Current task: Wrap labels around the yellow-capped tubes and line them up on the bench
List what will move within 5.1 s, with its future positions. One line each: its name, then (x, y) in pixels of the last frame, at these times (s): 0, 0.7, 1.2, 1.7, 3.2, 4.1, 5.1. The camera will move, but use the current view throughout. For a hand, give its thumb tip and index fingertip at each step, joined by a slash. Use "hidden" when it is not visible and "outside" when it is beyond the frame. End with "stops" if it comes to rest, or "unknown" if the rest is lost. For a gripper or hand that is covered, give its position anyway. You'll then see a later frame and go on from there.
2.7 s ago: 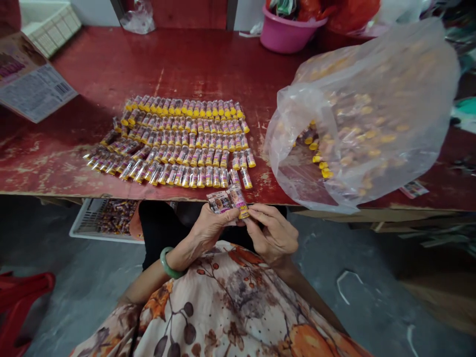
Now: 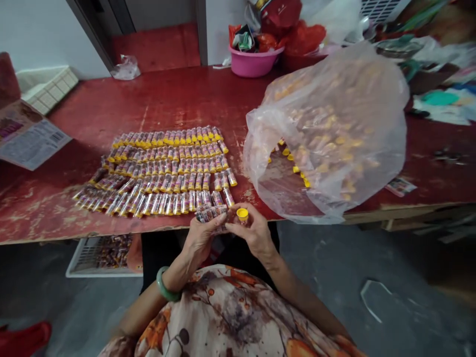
stack of printed label sleeves: (210, 215) (207, 218) (220, 223) (234, 226) (206, 230) (187, 227) (127, 245)
yellow-capped tube: (242, 217) (247, 222) (275, 248) (280, 256) (224, 232) (202, 224) (126, 164)
left hand: (227, 214)/(224, 209) (221, 215)/(216, 210) (237, 217)/(225, 212) (251, 219)/(241, 217) (224, 232)/(222, 224) (196, 223)/(202, 222) (137, 237)/(140, 233)
right hand: (231, 222)/(235, 212) (249, 223)/(242, 219) (280, 244)/(272, 229) (276, 261)/(287, 257) (237, 243)/(230, 241) (209, 236)/(211, 221) (127, 159)/(131, 163)

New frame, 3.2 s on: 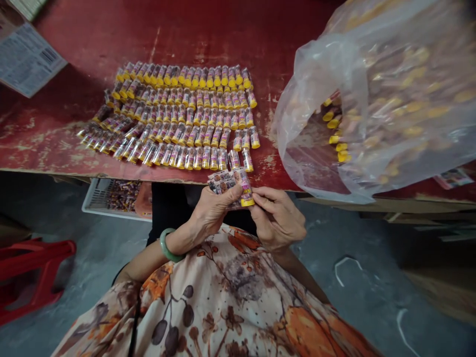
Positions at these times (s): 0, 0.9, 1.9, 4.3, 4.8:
stack of printed label sleeves: (222, 183) (200, 178) (134, 189) hidden hidden
yellow-capped tube: (244, 187) (217, 178) (129, 98) hidden hidden
yellow-capped tube: hidden hidden hidden (310, 203) (273, 206)
left hand: (246, 186)/(240, 180) (212, 174)/(216, 176) (144, 182)/(146, 179) unknown
right hand: (257, 200)/(252, 196) (223, 190)/(227, 177) (130, 91)/(135, 98) (326, 193)/(312, 185) (274, 214)/(272, 215)

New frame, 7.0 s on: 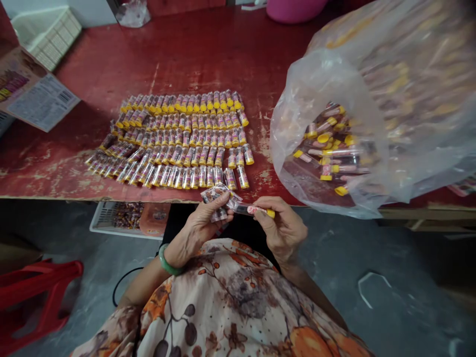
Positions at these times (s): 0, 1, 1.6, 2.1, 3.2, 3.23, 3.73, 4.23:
stack of printed label sleeves: (218, 200) (216, 201) (216, 204) (221, 202) (216, 207) (216, 207) (213, 209) (215, 214)
yellow-capped tube: (256, 210) (257, 215) (255, 215) (247, 226) (255, 222) (255, 223) (236, 214) (236, 205)
left hand: (233, 193)/(228, 196) (231, 193)/(227, 199) (233, 197)/(229, 199) (239, 205)/(236, 202) (236, 205)/(232, 207) (236, 205)/(232, 207) (233, 208)/(231, 207) (237, 218)/(237, 215)
right hand: (257, 211)/(256, 207) (256, 219)/(262, 214) (258, 223)/(260, 220) (245, 208)/(246, 215) (250, 230)/(263, 230) (251, 230)/(263, 230) (243, 242)/(245, 227) (246, 229)/(243, 222)

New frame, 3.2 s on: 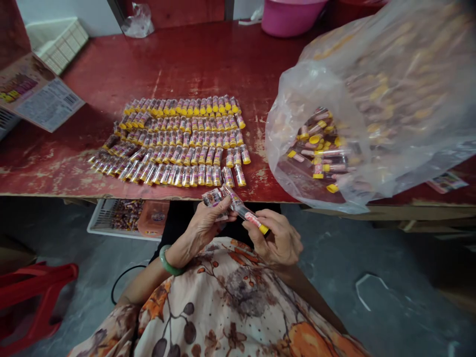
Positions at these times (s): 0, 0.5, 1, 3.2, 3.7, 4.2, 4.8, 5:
stack of printed label sleeves: (215, 200) (212, 201) (214, 206) (161, 170) (184, 193) (165, 200) (174, 199) (174, 200)
yellow-capped tube: (251, 217) (234, 209) (235, 201) (147, 123) stops
left hand: (233, 197)/(230, 201) (231, 200)/(229, 200) (234, 209)/(234, 207) (173, 163)/(176, 164) (196, 200)/(192, 183) (176, 197)/(177, 191) (182, 186)/(185, 190) (183, 186)/(187, 190)
right hand: (247, 220)/(258, 219) (240, 231)/(242, 216) (242, 218)/(240, 211) unknown

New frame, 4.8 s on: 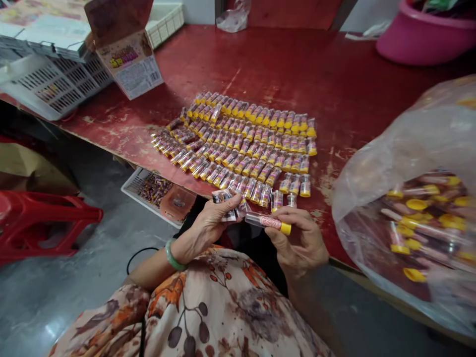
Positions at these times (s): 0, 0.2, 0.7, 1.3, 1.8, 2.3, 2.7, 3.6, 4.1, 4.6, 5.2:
stack of printed label sleeves: (227, 203) (227, 204) (225, 201) (238, 207) (245, 214) (246, 217) (247, 216) hidden hidden hidden (291, 200)
yellow-capped tube: (269, 223) (265, 222) (256, 220) (259, 212) (264, 213) (266, 213) (266, 214) (220, 108) (218, 106) hidden hidden
left hand: (242, 195)/(239, 199) (244, 196)/(241, 199) (248, 209)/(244, 207) (257, 209)/(256, 209) (267, 219)/(265, 221) (269, 221)/(268, 222) (269, 220)/(267, 221) (225, 117)/(221, 115) (222, 117)/(217, 115) unknown
right hand: (267, 226)/(282, 219) (259, 228)/(278, 223) (256, 236)/(264, 227) (266, 229)/(271, 217) (271, 229)/(270, 222) (273, 230)/(270, 226) (272, 232)/(270, 225) (303, 247)/(300, 245) (296, 237)/(292, 236) (398, 235)/(382, 232) (406, 244)/(405, 237)

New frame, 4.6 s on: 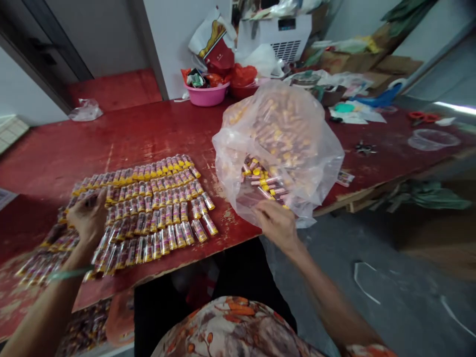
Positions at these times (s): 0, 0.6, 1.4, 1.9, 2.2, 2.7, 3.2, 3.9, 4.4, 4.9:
stack of printed label sleeves: hidden (192, 239) (202, 249) (199, 252) (200, 255) (192, 252) (202, 258) (193, 263) (190, 263) (183, 268)
yellow-capped tube: hidden (260, 212) (235, 240) (237, 255) (230, 254) (231, 250) (234, 249) (235, 276) (221, 277) (208, 269)
right hand: (254, 209)/(251, 212) (257, 215)/(255, 210) (224, 250)/(226, 240) (229, 262)/(228, 250) (218, 256)/(225, 248) (220, 259)/(224, 250) (224, 255)/(226, 250) (232, 279)/(228, 274) (217, 278)/(214, 276) (229, 276)/(221, 268)

